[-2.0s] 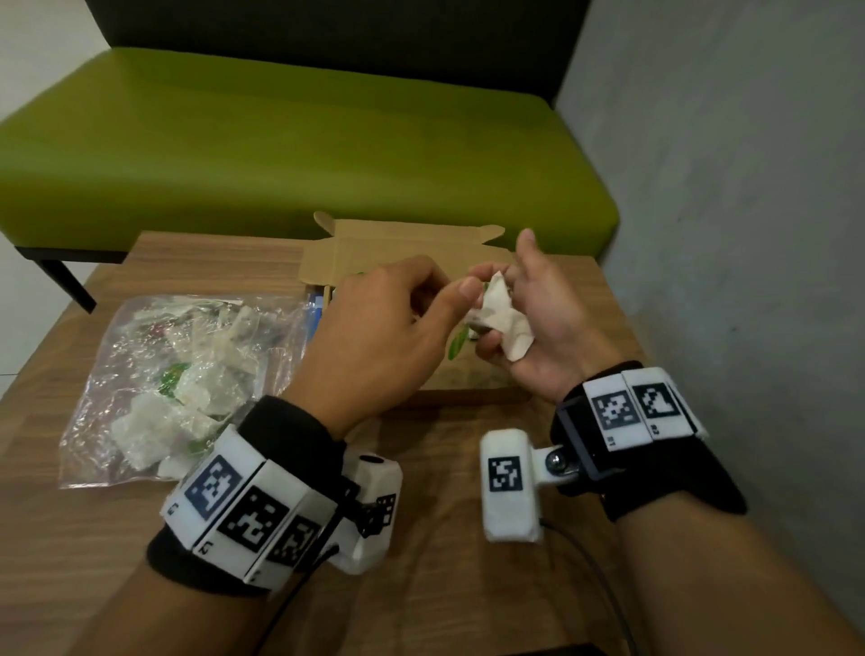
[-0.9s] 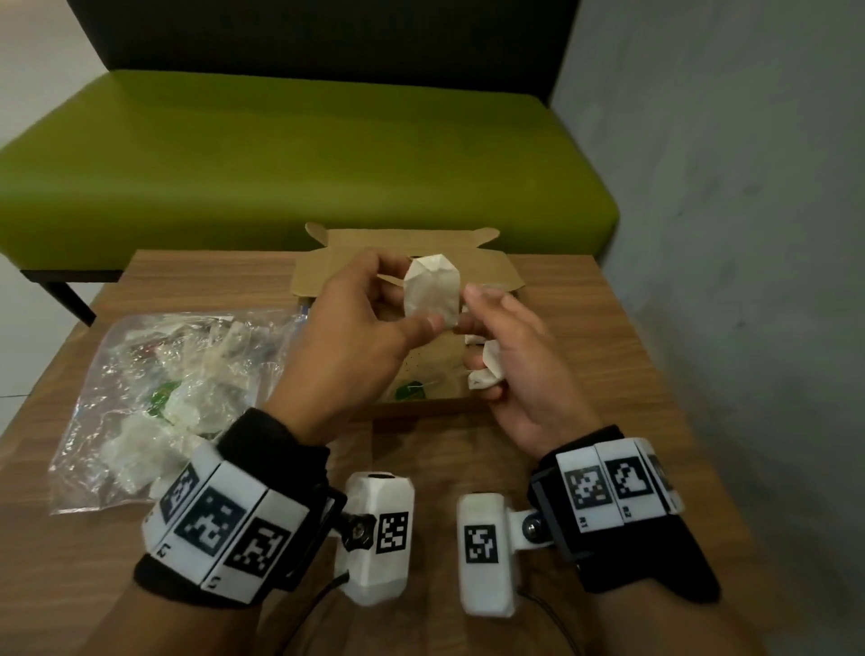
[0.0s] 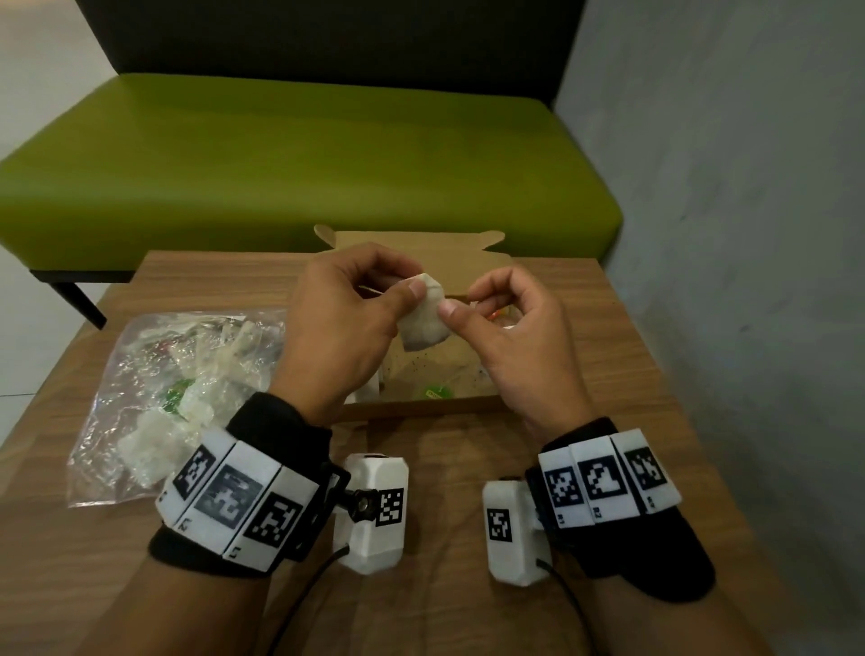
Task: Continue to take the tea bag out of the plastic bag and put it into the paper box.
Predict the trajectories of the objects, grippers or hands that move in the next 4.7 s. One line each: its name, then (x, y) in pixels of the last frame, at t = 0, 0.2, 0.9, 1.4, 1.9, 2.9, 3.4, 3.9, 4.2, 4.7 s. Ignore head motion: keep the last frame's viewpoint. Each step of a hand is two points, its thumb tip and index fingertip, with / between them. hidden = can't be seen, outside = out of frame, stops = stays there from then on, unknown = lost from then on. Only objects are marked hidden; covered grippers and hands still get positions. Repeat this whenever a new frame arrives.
white tea bag with green tag: (423, 314) (419, 301) (387, 359) (335, 375) (336, 378) stops
white tea bag with green tag: (478, 349) (475, 332) (442, 396) hidden hidden (437, 330) (401, 310) (377, 289) (373, 292) (354, 292)
left hand: (425, 280)/(425, 270) (420, 275)/(412, 260) (342, 344)/(359, 316) (347, 355)/(342, 354) (348, 356)/(345, 354) (389, 306)/(372, 313) (396, 291)/(390, 297) (370, 267)/(378, 261) (358, 260)/(374, 256) (343, 258)/(350, 253)
right hand: (443, 301)/(465, 296) (401, 326)/(425, 299) (394, 335)/(381, 342) (361, 389)/(376, 386) (342, 400)/(363, 416) (443, 239)/(399, 290) (408, 328)/(392, 297) (378, 338)/(382, 283) (367, 335)/(358, 360) (374, 317)/(356, 332)

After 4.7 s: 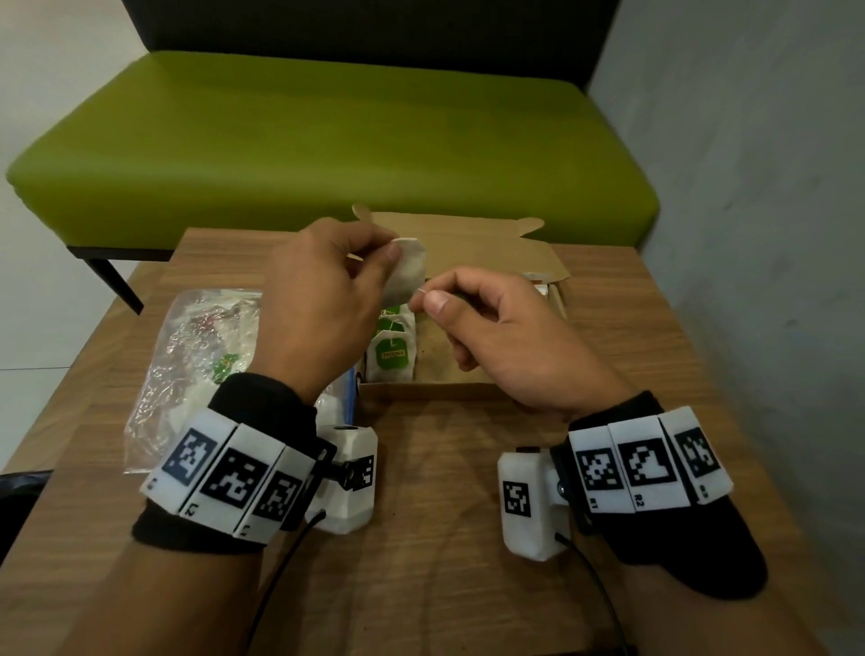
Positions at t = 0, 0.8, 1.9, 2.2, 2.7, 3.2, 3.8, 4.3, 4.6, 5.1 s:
white tea bag with green tag: (404, 271) (431, 326) (424, 288) (424, 289) (447, 285) (436, 304) (445, 300) (445, 296) (443, 296) (443, 283)
left hand: (394, 236)/(399, 231) (436, 291)/(438, 318) (437, 260)/(412, 246) (428, 233)/(436, 254) (437, 269)/(422, 247) (425, 263)/(431, 251) (390, 326)/(379, 306) (390, 326)/(370, 312) stops
right hand: (425, 296)/(407, 310) (467, 263)/(454, 258) (446, 268)/(449, 261) (433, 269)/(435, 263) (451, 264)/(444, 264) (450, 273)/(433, 274) (445, 286)/(446, 294) (444, 312)/(465, 305) (451, 289)/(464, 309) (403, 327)/(395, 314)

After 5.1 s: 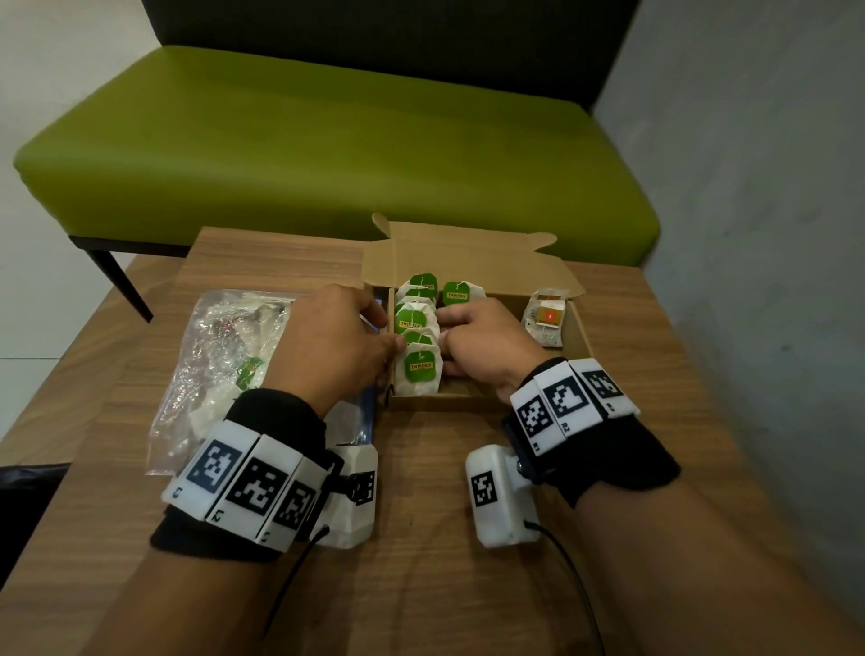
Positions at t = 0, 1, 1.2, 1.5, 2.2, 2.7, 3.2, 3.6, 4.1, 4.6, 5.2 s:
clear plastic zip bag: (223, 363) (223, 363) (223, 363) (223, 363) (223, 363) (282, 386) (276, 375) (263, 381) (262, 399) (271, 388) (271, 395)
left hand: (408, 335)/(388, 323) (405, 331)/(386, 321) (405, 332)/(387, 320) (406, 332)/(387, 320) (233, 265)/(219, 285) (235, 353)/(210, 339) (217, 363)/(202, 346) (189, 362)/(191, 345) (216, 400)/(180, 413) (196, 375)/(198, 394) (201, 375)/(200, 390)
right hand: (421, 336)/(412, 323) (463, 335)/(447, 319) (478, 324)/(485, 310) (469, 309)/(473, 307) (380, 370)/(368, 377) (349, 420)/(368, 380) (330, 382)/(359, 376) (305, 393)/(295, 396) (290, 447)/(289, 403) (268, 424)/(270, 414) (252, 432)/(269, 417)

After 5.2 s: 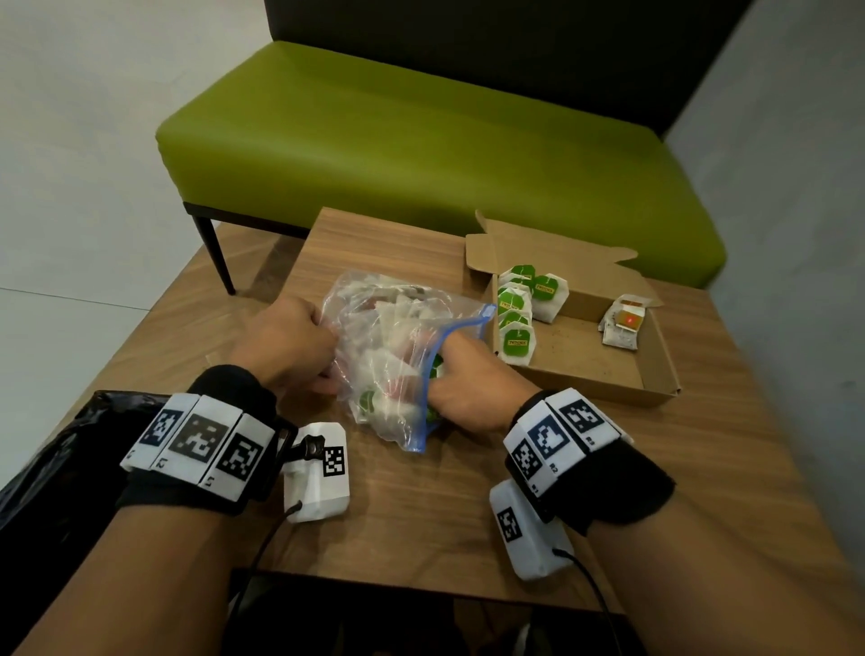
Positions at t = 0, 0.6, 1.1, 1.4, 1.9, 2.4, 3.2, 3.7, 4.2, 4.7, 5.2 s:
clear plastic zip bag: (392, 354) (382, 326) (435, 304) stops
bunch of white tea bags: (432, 368) (474, 317) (552, 255) (577, 261) (608, 320) (632, 324) (652, 326) (641, 316) (612, 335) (641, 341) (609, 349)
white tea bag with green tag: hidden hidden hidden hidden (589, 293) (585, 299) (572, 255) (590, 298) (603, 266) (543, 229) (579, 230)
left hand: (333, 330)/(333, 342) (320, 318)/(328, 324) (454, 209)/(431, 224) (582, 257)/(556, 247) (607, 299)/(598, 298) (610, 291)/(592, 278) (567, 234)/(566, 238) (599, 264)/(595, 278) (595, 242)/(600, 256) (527, 205)/(534, 216) (561, 206)/(570, 223)
right hand: (378, 381)/(386, 372) (490, 298)/(493, 302) (567, 250)/(568, 250) (580, 265)/(582, 263) (618, 264)/(572, 274) (602, 303)/(597, 282) (617, 297)/(624, 297) (599, 295)/(608, 297) (576, 323)/(576, 325) (597, 330)/(605, 340) (567, 342)/(569, 353)

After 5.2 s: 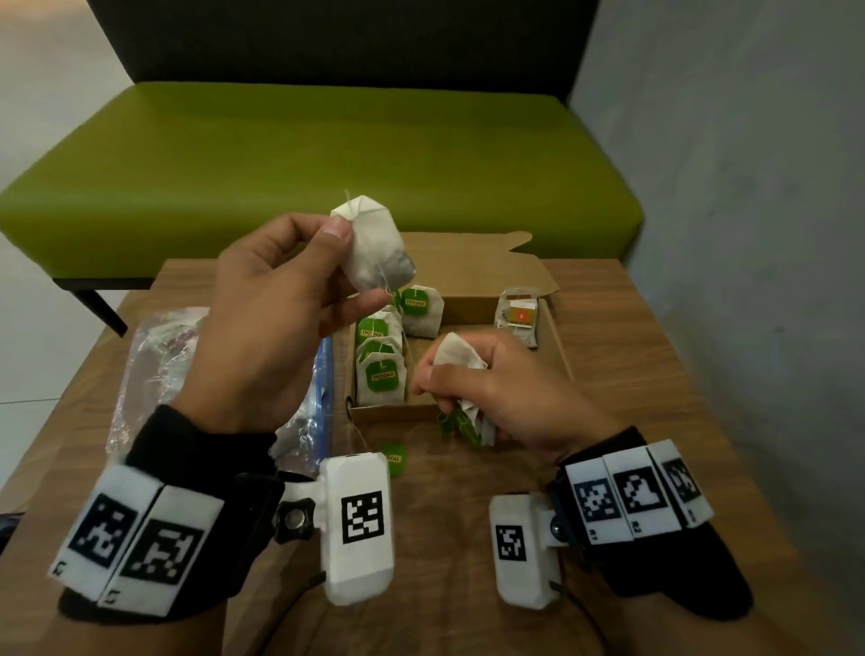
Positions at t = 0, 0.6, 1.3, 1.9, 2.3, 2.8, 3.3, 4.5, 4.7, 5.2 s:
bunch of white tea bags: (464, 372) (500, 337) (428, 353) (443, 347) (441, 340) (438, 338) (454, 344) (489, 320) (494, 318) (468, 325)
white tea bag with green tag: (372, 245) (422, 325) (399, 285) (407, 280) (413, 286) (376, 273) (366, 281) (424, 290) (410, 286) (411, 289)
left hand: (341, 221)/(354, 240) (427, 301)/(414, 321) (382, 250)/(393, 273) (403, 262)/(403, 276) (419, 268)/(425, 280) (363, 240)/(393, 252) (360, 245)/(389, 262) (438, 280)/(431, 302) (411, 299)/(408, 289) (415, 289)/(414, 283)
right hand: (416, 374)/(416, 389) (454, 298)/(454, 327) (379, 340)/(375, 354) (397, 318)/(388, 329) (389, 311)/(394, 330) (391, 325)/(395, 331) (404, 326)/(412, 322) (434, 294)/(437, 297) (443, 298)/(448, 294) (425, 314)/(429, 321)

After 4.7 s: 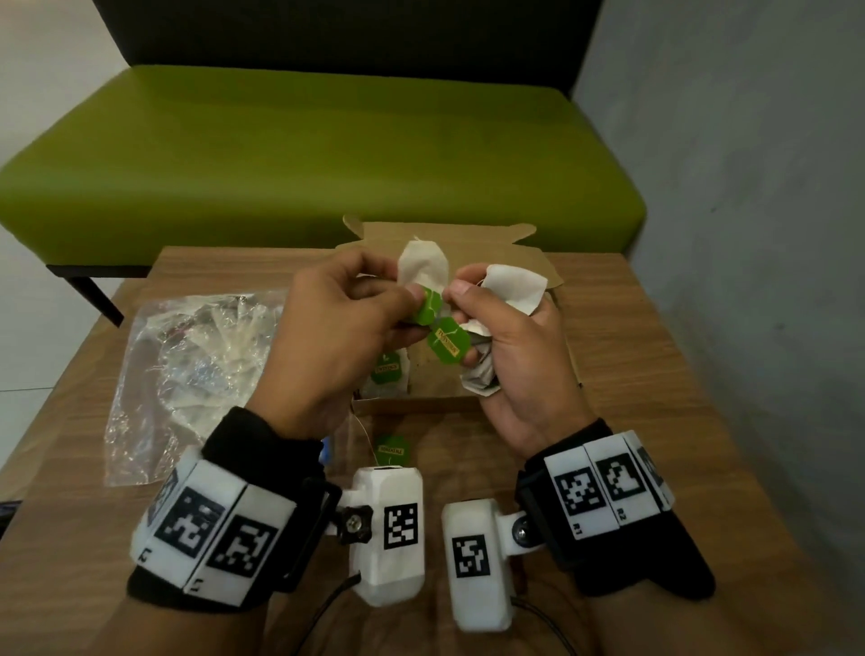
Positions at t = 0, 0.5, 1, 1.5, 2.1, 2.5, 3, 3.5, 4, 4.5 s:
bunch of white tea bags: (503, 308) (477, 315) (499, 321) (465, 341) (464, 328) (466, 314) (472, 349) (474, 305) (515, 354) (492, 333)
white tea bag with green tag: (423, 273) (424, 276) (445, 307) (426, 318) (423, 320) (422, 321) (426, 319) (418, 330) (418, 330) hidden
white tea bag with green tag: hidden hidden hidden hidden hidden hidden hidden hidden (414, 301) (440, 302)
left hand: (420, 288)/(416, 278) (424, 278)/(423, 272) (376, 311)/(366, 310) (378, 335)/(369, 317) (381, 334)/(370, 318) (379, 333)/(369, 317) (379, 334)/(371, 315) (384, 288)/(375, 273) (401, 267)/(404, 281) (422, 286)/(439, 272)
right hand: (451, 287)/(458, 284) (434, 304)/(438, 310) (455, 315)/(465, 317) (437, 340)/(436, 339) (434, 323)/(438, 329) (440, 310)/(441, 316) (428, 337)/(442, 331) (431, 306)/(442, 309) (459, 308)/(463, 316) (437, 307)/(424, 302)

